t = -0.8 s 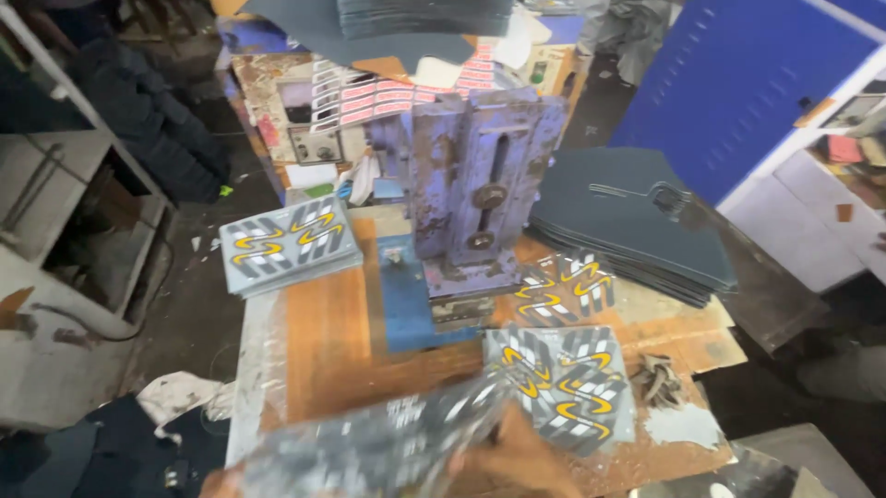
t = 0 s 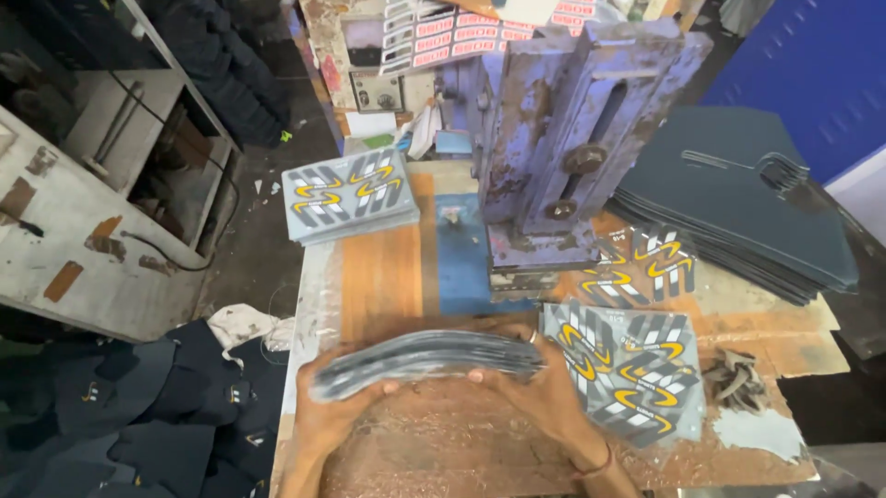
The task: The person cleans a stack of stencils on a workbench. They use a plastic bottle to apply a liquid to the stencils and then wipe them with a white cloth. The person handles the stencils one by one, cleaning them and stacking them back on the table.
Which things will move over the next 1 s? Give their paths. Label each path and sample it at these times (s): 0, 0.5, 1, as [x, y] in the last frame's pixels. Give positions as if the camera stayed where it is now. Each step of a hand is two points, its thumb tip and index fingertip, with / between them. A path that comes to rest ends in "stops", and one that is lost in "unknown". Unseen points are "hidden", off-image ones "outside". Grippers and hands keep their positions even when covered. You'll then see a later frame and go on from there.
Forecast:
stack of gray printed stencil sheets: [426, 358] [426, 365] [434, 382]
left hand: [395, 386]/[375, 349] [401, 389]/[375, 356] [415, 406]/[377, 363]
right hand: [474, 380]/[485, 335] [463, 384]/[485, 342] [463, 401]/[486, 349]

